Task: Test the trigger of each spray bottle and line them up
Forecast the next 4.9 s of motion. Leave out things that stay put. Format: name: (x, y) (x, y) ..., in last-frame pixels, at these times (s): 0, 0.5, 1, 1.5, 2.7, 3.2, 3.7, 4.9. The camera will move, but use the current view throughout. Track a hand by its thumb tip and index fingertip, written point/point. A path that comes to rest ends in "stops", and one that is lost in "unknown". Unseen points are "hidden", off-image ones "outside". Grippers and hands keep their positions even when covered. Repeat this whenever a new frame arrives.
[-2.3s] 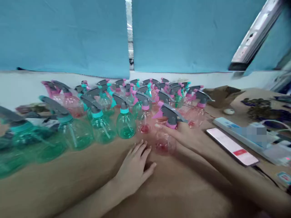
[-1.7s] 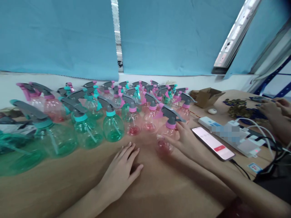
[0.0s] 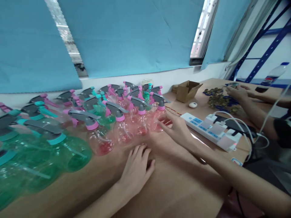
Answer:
pink spray bottle with grey trigger head: (160, 114) (160, 115) (167, 114) (144, 166) (104, 188) (110, 173) hidden (112, 173)
left hand: (151, 161)/(152, 152) (156, 153)/(156, 147) (154, 155)/(156, 147) (149, 188)/(136, 155) outside/(96, 188) outside/(96, 188) stops
right hand: (159, 123)/(158, 122) (162, 108)/(160, 104) (172, 108)/(169, 104) (143, 168)/(141, 152) (86, 188)/(92, 196) (96, 171)/(86, 164) unknown

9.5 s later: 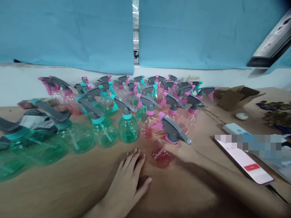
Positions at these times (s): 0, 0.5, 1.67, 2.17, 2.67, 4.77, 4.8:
pink spray bottle with grey trigger head: (166, 147) (165, 147) (167, 147) (172, 154) (179, 179) (181, 176) (180, 176)
left hand: (148, 178)/(145, 157) (144, 183)/(144, 162) (145, 203)/(141, 179) (145, 204)/(141, 179) (146, 204)/(142, 179) stops
right hand: (160, 141)/(154, 135) (162, 142)/(157, 138) (163, 143)/(161, 142) (165, 148)/(162, 136) (173, 173)/(164, 151) (178, 210)/(179, 155) (179, 211)/(181, 157)

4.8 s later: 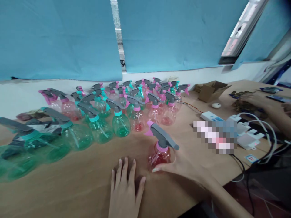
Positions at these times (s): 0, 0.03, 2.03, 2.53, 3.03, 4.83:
pink spray bottle with grey trigger head: (161, 152) (161, 153) (184, 106) (184, 110) stops
right hand: (156, 169)/(157, 136) (156, 170)/(159, 137) (185, 114)/(191, 99) (165, 165)/(160, 145) (87, 210)/(91, 178) outside

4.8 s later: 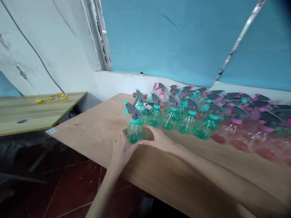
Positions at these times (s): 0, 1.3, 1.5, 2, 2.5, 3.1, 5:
green spray bottle with grey trigger head: (135, 127) outside outside outside (290, 158) (281, 158) (279, 152)
right hand: (142, 143)/(143, 126) (269, 161)/(265, 141) (270, 160)/(265, 139) (268, 157)/(264, 142) (265, 153)/(260, 137) (259, 154)/(256, 135) (257, 153)/(257, 144)

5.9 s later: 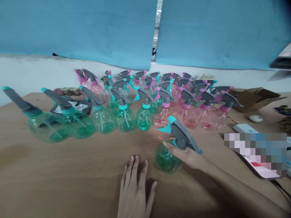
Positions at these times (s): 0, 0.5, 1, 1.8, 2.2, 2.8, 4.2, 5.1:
green spray bottle with grey trigger head: (171, 151) (164, 148) stops
right hand: (165, 143)/(163, 124) (157, 141)/(155, 124) (156, 141)/(152, 123) (159, 144)/(153, 125) (156, 143)/(154, 122) (157, 143)/(153, 124) (158, 143)/(151, 123) (160, 144)/(151, 127)

